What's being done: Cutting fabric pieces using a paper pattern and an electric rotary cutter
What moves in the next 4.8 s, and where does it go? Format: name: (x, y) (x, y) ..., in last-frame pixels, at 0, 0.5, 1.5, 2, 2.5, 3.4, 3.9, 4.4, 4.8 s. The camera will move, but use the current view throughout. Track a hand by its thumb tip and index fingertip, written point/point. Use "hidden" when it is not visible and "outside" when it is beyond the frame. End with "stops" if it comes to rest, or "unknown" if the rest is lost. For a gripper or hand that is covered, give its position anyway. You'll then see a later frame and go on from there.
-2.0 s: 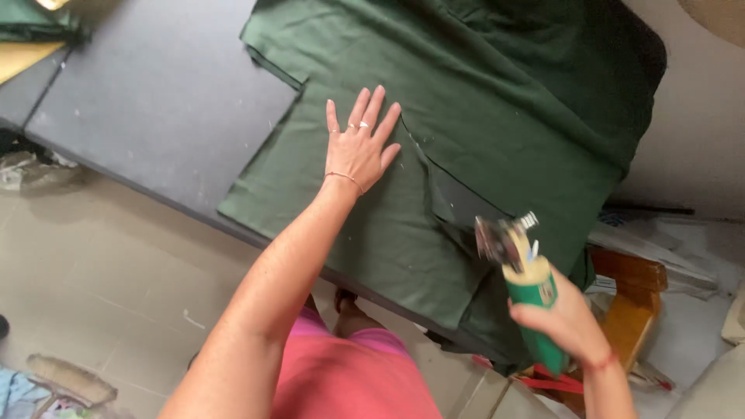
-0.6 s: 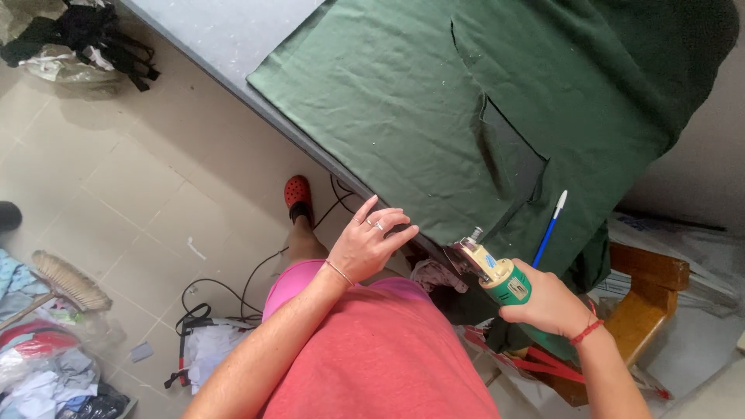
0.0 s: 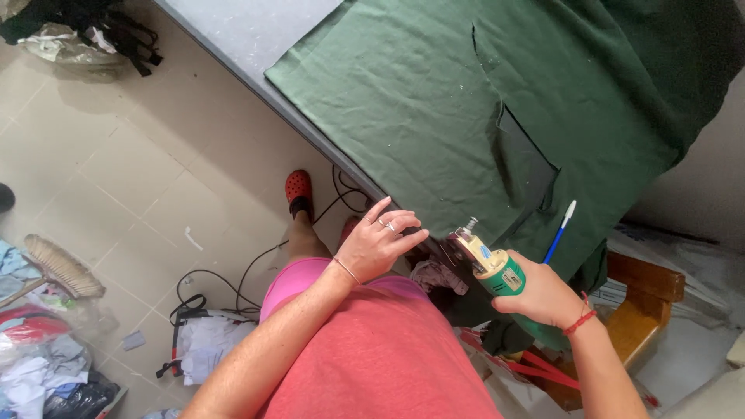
green electric rotary cutter: (497, 272) (480, 251) (442, 209) (420, 188) (459, 238) (409, 185) (363, 128) (305, 67) (268, 150)
left hand: (403, 234)/(427, 232) (384, 210)/(400, 208) (327, 156)/(340, 152) (310, 138)/(326, 131) (305, 136)/(324, 134) (345, 207)/(369, 199) (344, 213)/(368, 208) (294, 194)/(289, 200) (208, 72)/(190, 53)
right hand: (491, 306)/(496, 274) (471, 285)/(477, 251) (433, 243)/(442, 211) (409, 221)/(421, 192) (453, 265)/(451, 227) (394, 214)/(411, 185) (347, 168)/(373, 142) (300, 102)/(316, 89) (233, 144)/(273, 148)

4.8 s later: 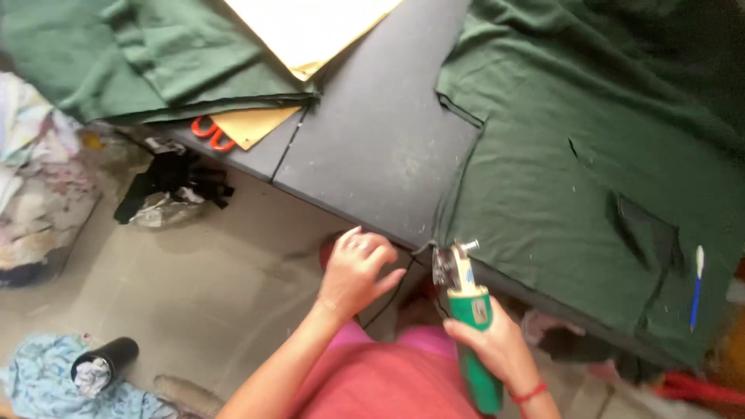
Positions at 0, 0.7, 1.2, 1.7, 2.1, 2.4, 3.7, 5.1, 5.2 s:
green electric rotary cutter: (470, 317) (430, 301) (442, 248) (467, 186) (490, 142) (511, 167) (641, 139) (596, 178) (599, 183)
dark green shaped fabric panel: (547, 215) (547, 215) (547, 215) (547, 215) (547, 215) (547, 215) (547, 215) (497, 237) (490, 235)
narrow green fabric strip: (454, 186) (448, 173) (448, 174) (441, 176) (428, 169) (390, 55) (368, 75) stops
left hand: (401, 268)/(390, 261) (399, 245)/(394, 244) (398, 254)/(388, 246) (387, 255)/(377, 247) (367, 227)/(360, 223) (339, 75)/(340, 62) (540, 271)/(544, 273) (471, 212)/(480, 202) (457, 214)/(468, 204)
right hand: (449, 325)/(462, 308) (417, 283)/(427, 291) (412, 225)/(428, 248) (437, 156)/(449, 185) (462, 107)/(470, 142) (488, 167)/(493, 168) (656, 162)/(649, 145) (580, 199)/(576, 162) (583, 210)/(584, 178)

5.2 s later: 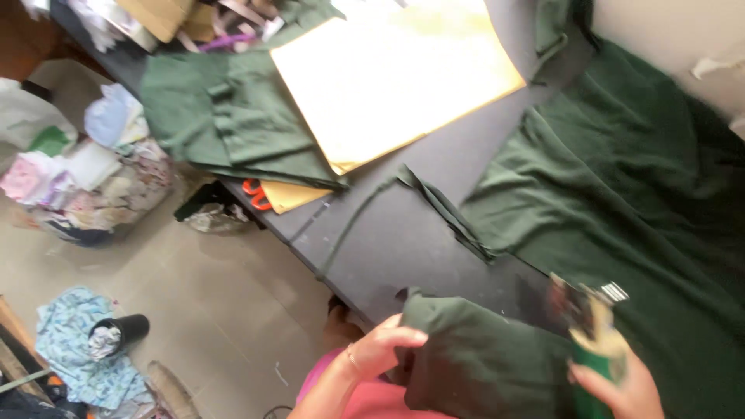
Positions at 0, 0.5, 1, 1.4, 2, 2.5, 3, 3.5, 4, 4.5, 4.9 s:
green electric rotary cutter: (596, 349) (558, 349) (526, 350) (431, 309) (388, 253) stops
large dark green fabric sheet: (629, 198) (629, 198) (629, 198) (629, 198) (658, 243) (658, 237) (707, 270) (647, 312) outside stops
dark green shaped fabric panel: (483, 355) (236, 210) outside (319, 118) stops
large yellow paper pattern: (396, 76) (396, 76) (396, 76) (396, 76) (396, 76) (396, 76) (396, 76) (396, 76) (396, 76) (425, 115) (733, 357)
left hand: (424, 340)/(441, 332) (107, 295)/(177, 249) outside (342, 129)/(355, 104) (500, 223)/(479, 191) (463, 200)/(449, 201) (486, 233)/(463, 233) (416, 289)/(401, 291) (454, 228)/(447, 213) (458, 162)/(486, 138) (616, 320)/(615, 240)

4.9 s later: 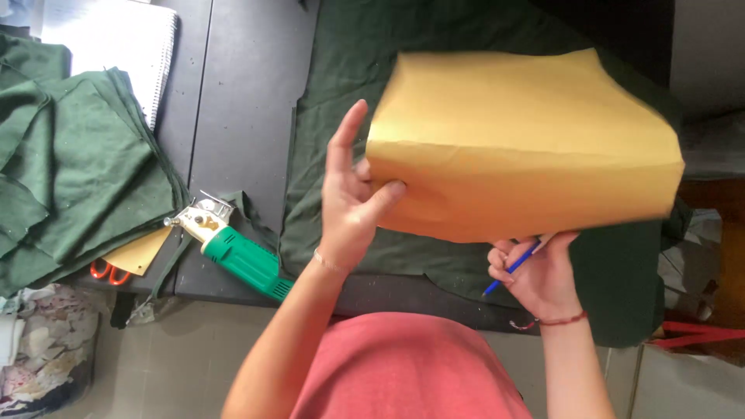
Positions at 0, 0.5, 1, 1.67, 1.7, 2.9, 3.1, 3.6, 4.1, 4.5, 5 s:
large dark green fabric sheet: (477, 35) (477, 35) (477, 35) (477, 35) (477, 35) (477, 113) stops
large yellow paper pattern: (524, 145) (452, 250) (500, 227) (489, 215) (489, 215) (421, 209) (423, 209) (424, 199) (422, 198) (417, 200) (415, 194)
blue and white pen: (514, 265) (517, 316) (598, 230) (578, 226) (581, 227) (545, 226) (545, 224) (548, 219) (546, 219) (536, 221) (528, 220)
left hand: (401, 184)/(362, 114) (378, 190)/(371, 195) (353, 173)/(353, 175) (375, 224)/(363, 179) (392, 240)/(376, 183) (338, 69)/(308, 55) (333, 60)/(315, 56) (407, 211)/(409, 193) (409, 233)/(390, 191) (402, 232)/(382, 193) unknown
right hand: (566, 228)/(498, 219) (512, 248)/(509, 250) (572, 221)/(576, 218) (550, 217)/(554, 214) (551, 217)/(556, 214) (526, 225)/(534, 213) (526, 224)/(535, 213) (532, 220)/(538, 210) (531, 223)/(540, 212) (522, 222)/(531, 211) (514, 223)/(527, 209)

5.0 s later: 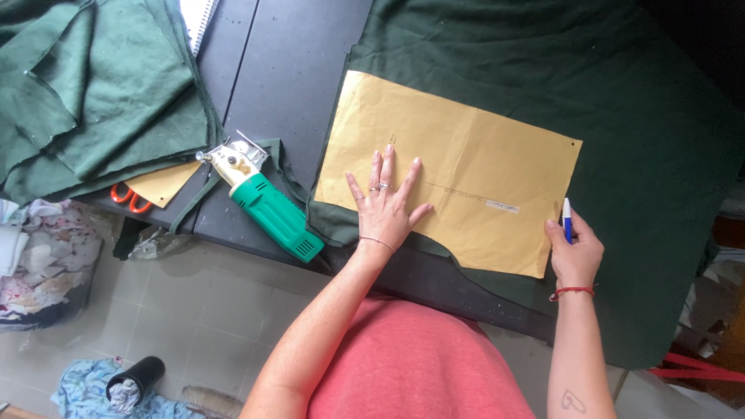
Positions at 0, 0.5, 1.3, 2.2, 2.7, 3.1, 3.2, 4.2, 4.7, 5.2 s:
blue and white pen: (567, 221) (571, 224) (569, 225) (568, 223) (568, 223) (569, 222) (593, 221) (477, 90) (640, 158) (605, 186)
right hand: (550, 222)/(567, 210) (552, 221)/(568, 208) (550, 226)/(568, 212) (547, 226)/(564, 212) (550, 225)/(566, 213) (549, 225)/(568, 213) (571, 214)/(583, 205) (456, 93)/(460, 91) (609, 148)/(613, 147) (585, 175)/(592, 161)

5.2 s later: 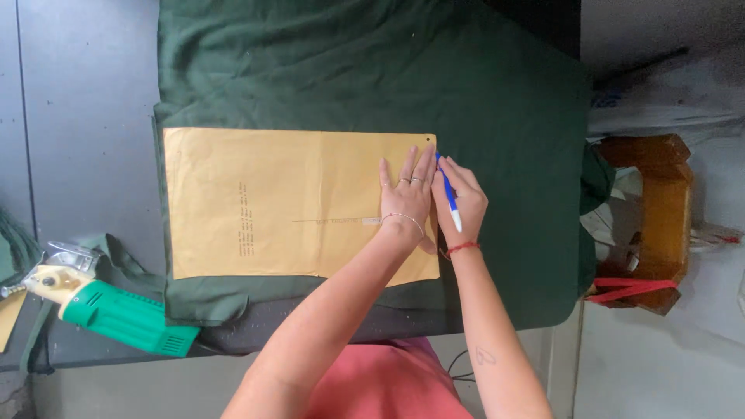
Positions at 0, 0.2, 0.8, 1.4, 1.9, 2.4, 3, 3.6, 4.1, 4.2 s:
large yellow paper pattern: (303, 204) (303, 204) (303, 204) (303, 204) (303, 204) (303, 204) (303, 204) (335, 214) (11, 84) outside
blue and white pen: (448, 192) (449, 282) (424, 293) (475, 289) (206, 300) (302, 305) (455, 268) (406, 247) stops
left hand: (422, 231)/(435, 160) (412, 227)/(437, 162) (356, 280)/(355, 268) (358, 298)/(348, 277) (195, 258)/(194, 265) (201, 255)/(196, 263) (207, 258)/(178, 250) (223, 223)/(198, 205) outside outside
right hand: (438, 178)/(439, 162) (439, 258)/(437, 243) (398, 294)/(394, 287) (450, 287)/(444, 281) (203, 299)/(195, 298) (303, 293)/(290, 292) (440, 256)/(440, 271) (169, 363)/(171, 322) (116, 343)/(90, 301) (122, 355)/(104, 308)

